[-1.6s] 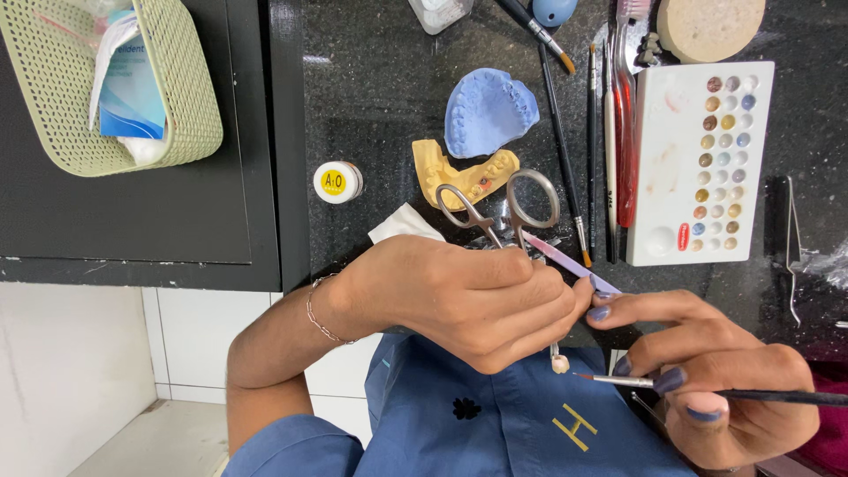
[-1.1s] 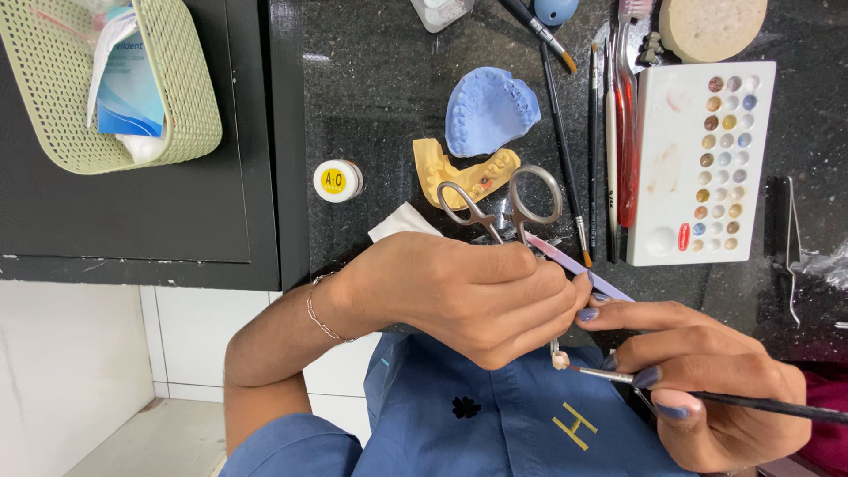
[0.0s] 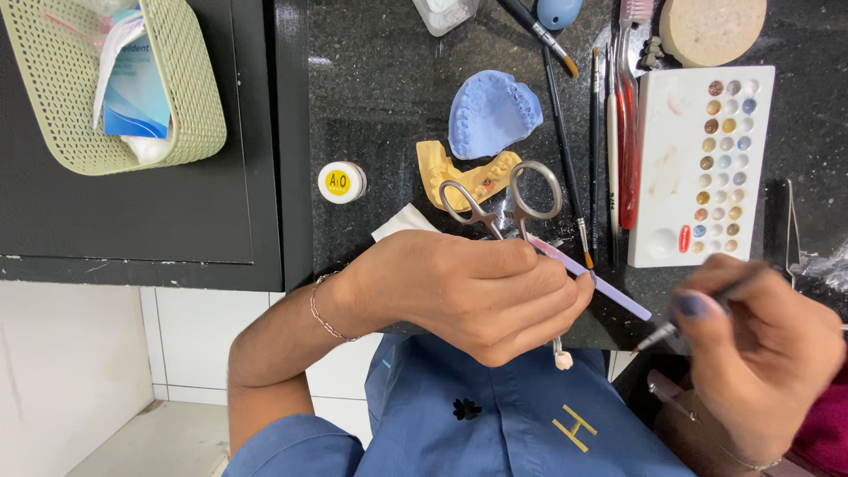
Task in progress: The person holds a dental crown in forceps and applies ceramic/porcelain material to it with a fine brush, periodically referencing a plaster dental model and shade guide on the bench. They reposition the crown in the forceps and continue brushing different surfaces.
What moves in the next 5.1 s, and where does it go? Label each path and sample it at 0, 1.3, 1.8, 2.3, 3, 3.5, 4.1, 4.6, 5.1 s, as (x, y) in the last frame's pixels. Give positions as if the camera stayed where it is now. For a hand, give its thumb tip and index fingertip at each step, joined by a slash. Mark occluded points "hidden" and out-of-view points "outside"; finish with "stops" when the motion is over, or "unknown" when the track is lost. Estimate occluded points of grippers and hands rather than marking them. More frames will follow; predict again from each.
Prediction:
steel forceps clamping a dental crown: (522, 252) (507, 214) (510, 226) (519, 225) (515, 205) (522, 211) (530, 224) stops
fine black-handled brush: (702, 303) (580, 178) stops
silver metal carving knife: hidden hidden hidden hidden (632, 418) (632, 430) (749, 312) (739, 339) (733, 364)
left hand: (559, 280)/(581, 266) (538, 236)/(550, 228) (551, 259)/(559, 239) (562, 264)/(567, 238) (552, 241)/(551, 230) (554, 243)/(542, 237) (539, 257)/(540, 251) (532, 262)/(505, 266) (533, 263)/(504, 268)
right hand: (664, 287)/(677, 304) outside unknown

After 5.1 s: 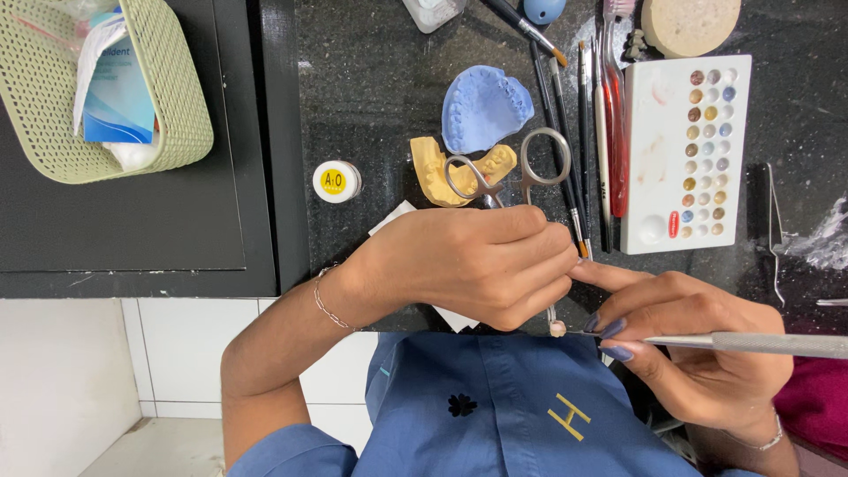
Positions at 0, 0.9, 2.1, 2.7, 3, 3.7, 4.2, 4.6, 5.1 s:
steel forceps clamping a dental crown: (526, 220) (530, 221) (513, 204) (516, 227) (486, 263) (439, 305) (433, 307) (453, 243) (460, 244)
silver metal carving knife: (726, 342) (726, 349) (713, 349) (740, 350) (775, 378) (755, 439) (714, 453) (634, 430) (638, 431)
left hand: (529, 255)/(501, 261) (538, 254)/(505, 256) (524, 239)/(501, 239) (534, 243)/(565, 234) (540, 339)/(577, 284) (491, 374)/(542, 326) (504, 376)/(557, 328) (542, 348)/(554, 299) (548, 350)/(551, 283)
right hand: (614, 327)/(623, 326) (616, 329)/(626, 328) (646, 336)/(615, 321) (710, 352)/(689, 329) (753, 386)/(720, 343) (716, 424)/(720, 397) (646, 443)/(653, 413) (606, 443)/(624, 412) (663, 435)/(664, 446)

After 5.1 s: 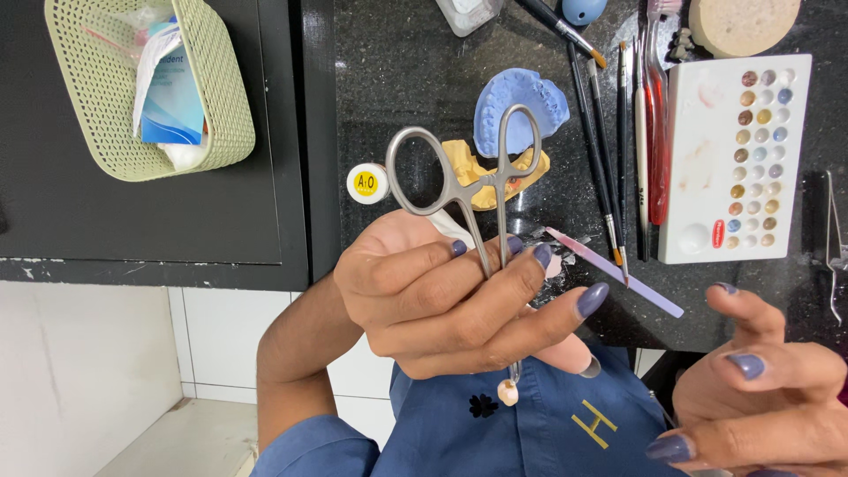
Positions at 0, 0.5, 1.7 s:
steel forceps clamping a dental crown: (488, 248) (489, 251) (482, 201)
silver metal carving knife: (668, 447) (672, 448) (604, 128)
left hand: (575, 359)/(581, 291) (575, 357)/(574, 288) (570, 247)/(574, 208)
right hand: (696, 454)/(697, 464) (640, 451)/(659, 441) (622, 176)/(644, 135)

